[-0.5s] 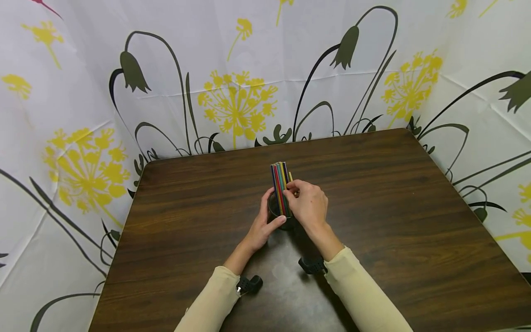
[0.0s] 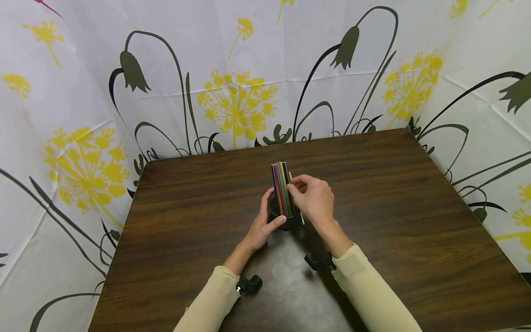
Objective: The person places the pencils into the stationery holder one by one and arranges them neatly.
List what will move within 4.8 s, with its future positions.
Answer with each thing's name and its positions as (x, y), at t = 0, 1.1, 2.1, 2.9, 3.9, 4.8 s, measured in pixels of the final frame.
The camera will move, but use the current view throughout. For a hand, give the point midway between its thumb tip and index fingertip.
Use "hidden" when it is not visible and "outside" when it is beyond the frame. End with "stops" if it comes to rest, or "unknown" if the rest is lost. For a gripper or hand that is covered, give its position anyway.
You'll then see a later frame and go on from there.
yellow pencil: (297, 198) (297, 198) (304, 196) (301, 161) (282, 191) (281, 190)
right hand: (279, 183) (286, 188) (291, 186) (291, 154) (272, 194) (270, 190)

